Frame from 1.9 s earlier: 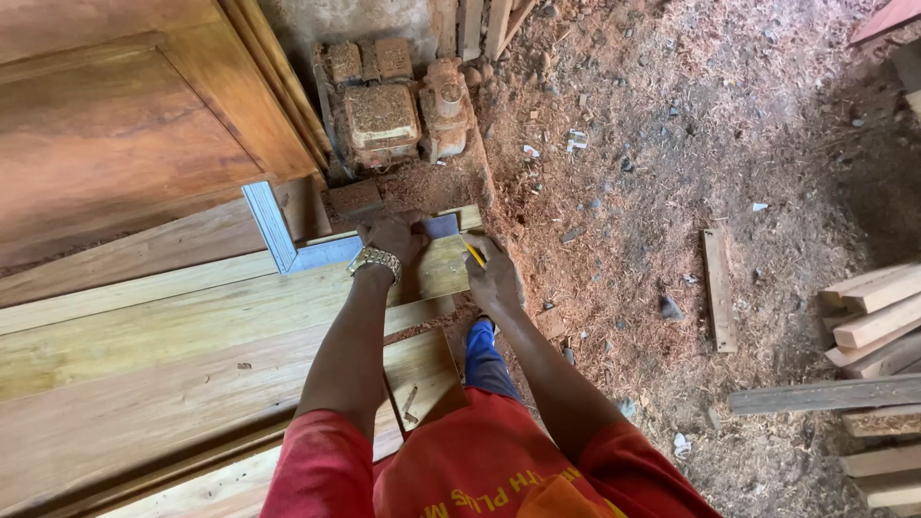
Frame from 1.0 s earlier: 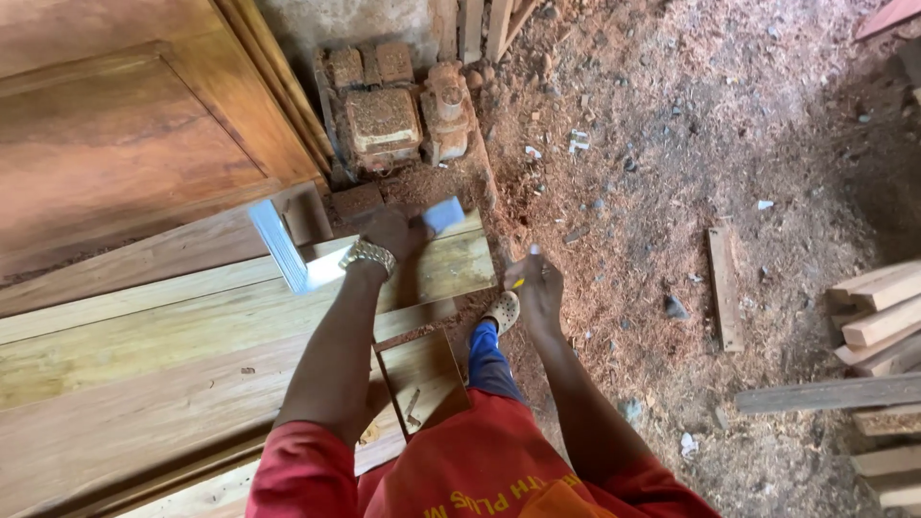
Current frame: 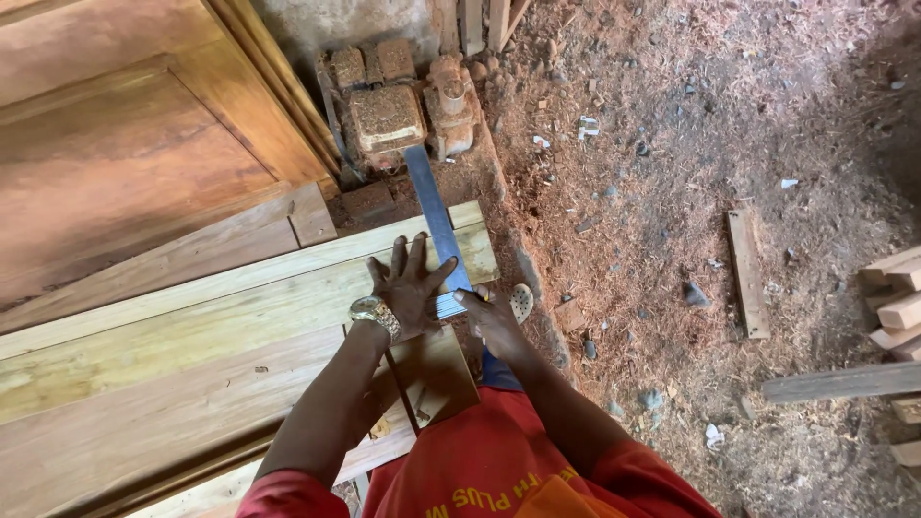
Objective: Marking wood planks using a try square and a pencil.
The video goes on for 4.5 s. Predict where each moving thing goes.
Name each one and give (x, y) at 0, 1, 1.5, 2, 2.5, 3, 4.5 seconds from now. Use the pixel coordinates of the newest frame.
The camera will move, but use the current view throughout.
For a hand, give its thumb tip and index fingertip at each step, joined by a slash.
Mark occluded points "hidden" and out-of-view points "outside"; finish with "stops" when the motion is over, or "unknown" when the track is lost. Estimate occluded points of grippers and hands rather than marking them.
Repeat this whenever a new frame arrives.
yellow pencil: hidden (481, 339) (481, 340) (494, 340) (503, 299) (494, 296) (493, 298)
left hand: (440, 337)/(456, 260) (434, 323)/(458, 256) (431, 322)/(457, 255) (426, 305)/(458, 254) (439, 301)/(457, 257) (436, 309)/(459, 257) (439, 316)/(460, 257)
right hand: (455, 296)/(457, 297) (457, 305)/(464, 302) (457, 303)/(462, 301) (492, 293)/(472, 315) (498, 298)/(492, 288) (487, 300)/(485, 282) (481, 295)/(485, 285)

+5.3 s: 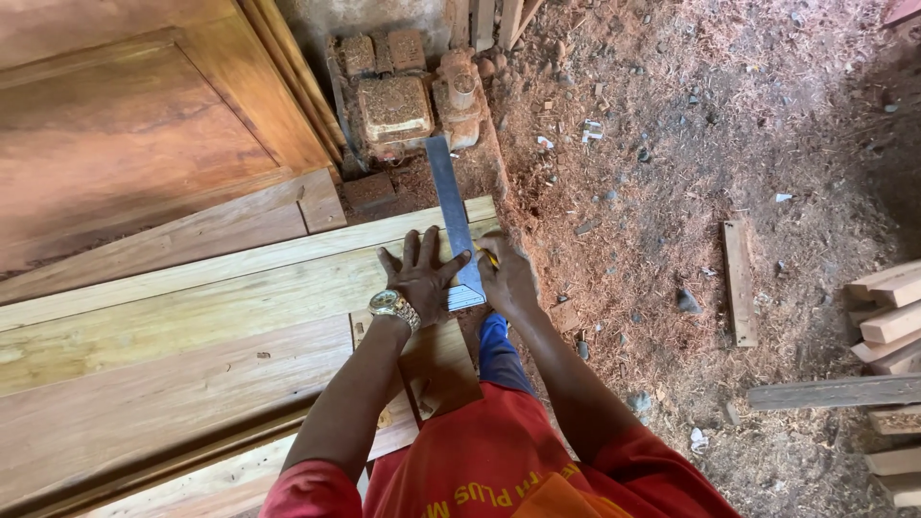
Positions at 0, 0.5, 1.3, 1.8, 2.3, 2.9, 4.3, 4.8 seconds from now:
metal try square: (456, 227) (454, 229) (453, 216) (352, 189) (335, 188) (354, 193) (451, 208) (469, 195)
yellow pencil: (491, 259) (485, 244) (523, 316) (534, 301) (544, 286) (574, 232) (518, 273) (506, 270)
left hand: (442, 313)/(469, 256) (454, 323)/(467, 258) (441, 303)/(464, 246) (314, 214)/(347, 200) (333, 209)/(365, 205) (379, 238)/(364, 216) (475, 235)/(458, 239) (464, 292)/(480, 220)
right hand: (481, 257)/(481, 245) (477, 243)/(476, 230) (513, 318)/(521, 332) (533, 309)/(543, 329) (547, 275)/(543, 289) (561, 234)/(562, 235) (498, 287)/(491, 290) (490, 290)/(482, 281)

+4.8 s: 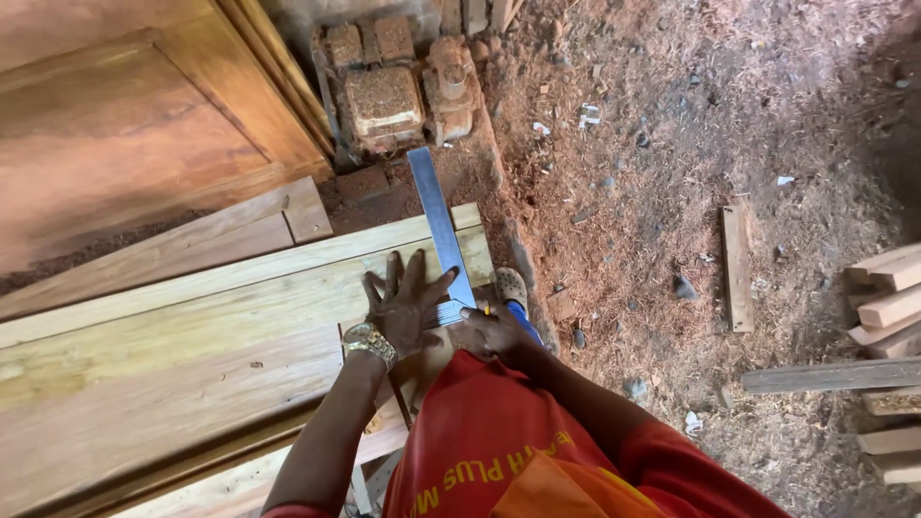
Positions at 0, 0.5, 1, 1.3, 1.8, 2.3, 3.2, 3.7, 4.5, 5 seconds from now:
yellow pencil: (486, 308) (480, 308) (482, 307) (482, 307) (484, 308) (484, 309) (473, 271) (466, 248) stops
left hand: (438, 348)/(453, 274) (431, 317)/(454, 274) (427, 328)/(458, 272) (425, 332)/(458, 273) (429, 330)/(460, 274) stops
right hand: (471, 329)/(463, 319) (462, 327)/(454, 314) (460, 314)/(458, 311) (462, 315)/(460, 312) (464, 316)/(466, 314) (462, 317)/(465, 318) (494, 260)/(493, 258) (465, 255)/(461, 232) stops

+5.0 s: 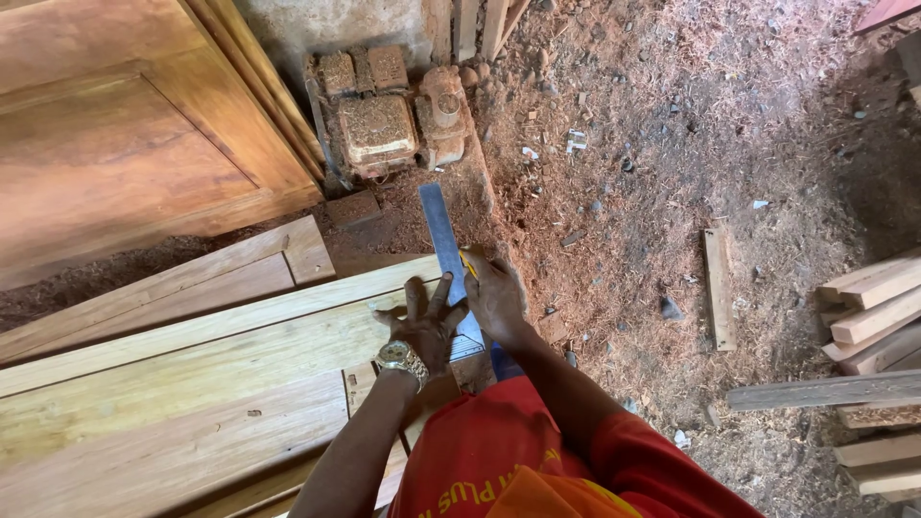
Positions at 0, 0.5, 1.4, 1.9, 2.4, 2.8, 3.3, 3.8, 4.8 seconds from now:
metal try square: (450, 265) (449, 266) (449, 267) (450, 265) (449, 285) (369, 315) (332, 315) (439, 312) (476, 299)
yellow pencil: (471, 266) (471, 264) (509, 257) hidden hidden hidden (486, 254) (506, 278) (520, 349)
long pale yellow wood plank: (247, 341) (247, 341) (247, 341) (247, 341) (246, 338) (239, 350) (251, 375) (277, 396) (270, 408)
left hand: (441, 354)/(471, 307) (439, 346)/(469, 307) (435, 351)/(468, 309) (439, 352)/(468, 307) (435, 364)/(437, 328) (367, 358)/(365, 349) (334, 375)/(333, 364) (440, 376)/(426, 360) (473, 362)/(441, 319)
right hand: (470, 277)/(464, 253) (469, 274)/(463, 251) (502, 256)/(501, 238) (484, 255)/(494, 245) (482, 225)/(475, 259) (481, 238)/(482, 255) (495, 265)/(488, 269) (518, 299)/(508, 297) (493, 403)/(509, 359)

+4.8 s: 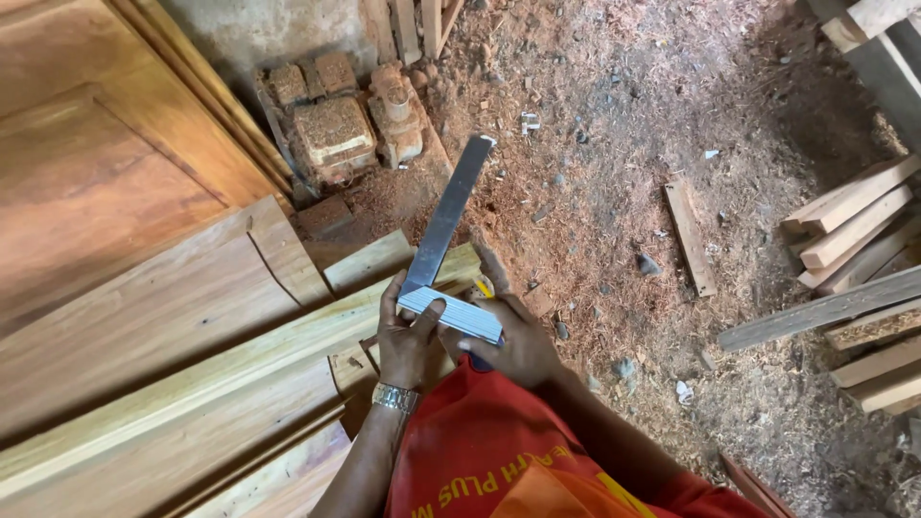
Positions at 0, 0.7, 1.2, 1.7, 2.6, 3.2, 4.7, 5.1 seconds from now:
metal try square: (435, 248) (448, 251) (451, 250) stops
yellow pencil: (484, 289) (492, 292) (499, 295) (503, 298) (502, 297) (504, 296) (494, 261) (494, 263)
long pale yellow wood plank: (245, 371) (240, 396) (243, 393) (244, 389) (244, 388) (245, 387) (234, 384) (236, 382)
left hand: (439, 306)/(404, 273) (434, 333)/(438, 290) (431, 332)/(440, 291) (435, 333)/(442, 290) stops
right hand: (465, 343)/(475, 301) (481, 347)/(494, 309) (484, 349)/(494, 310) (486, 348)/(494, 312) (486, 345)/(495, 311) (488, 344)/(495, 312) (486, 263)/(485, 258) (487, 266)/(482, 260)

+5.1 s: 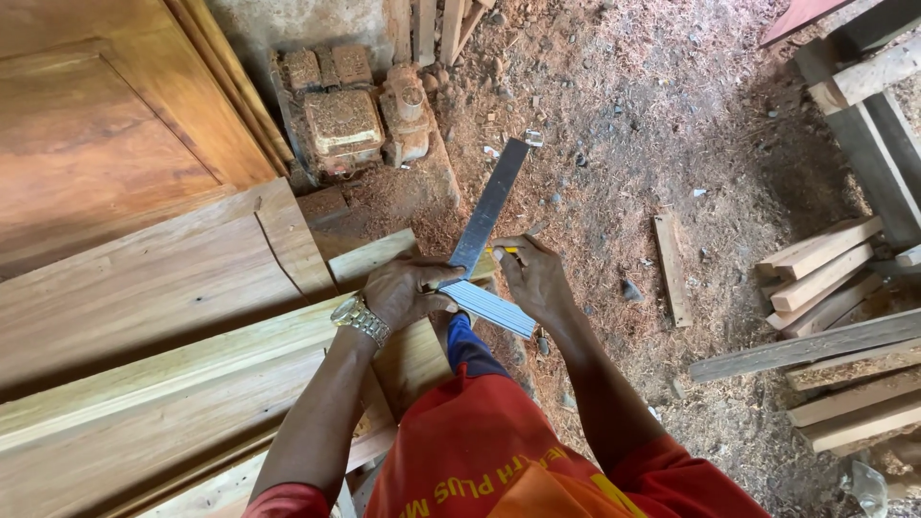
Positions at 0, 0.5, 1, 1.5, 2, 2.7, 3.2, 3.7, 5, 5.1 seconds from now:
metal try square: (475, 237) (475, 234) (474, 234) (475, 232) (474, 231) (474, 228) (471, 228) (532, 217) (448, 283) (447, 287)
yellow pencil: (508, 250) (497, 261) (512, 252) (501, 253) (496, 260) (487, 267) (507, 274) (543, 285) (483, 244) (489, 240)
long pale yellow wood plank: (247, 345) (247, 340) (248, 340) (247, 337) (247, 336) (244, 336) (241, 338) (236, 351) stops
left hand: (448, 312)/(462, 275) (448, 308)/(463, 271) (445, 305)/(462, 272) (448, 305)/(464, 269) (447, 304)/(463, 269) (448, 303)/(462, 269) (445, 306)/(458, 266) (465, 274)/(439, 181) (364, 325)/(385, 299) (362, 326)/(385, 300)
right hand: (502, 253)/(496, 247) (495, 260)/(487, 260) (511, 258)/(502, 255) (498, 254)/(492, 249) (494, 263)/(485, 258) (485, 266)/(477, 261) (493, 284)/(485, 267) (591, 267)/(551, 271) (476, 264)/(469, 243) (478, 265)/(469, 242)

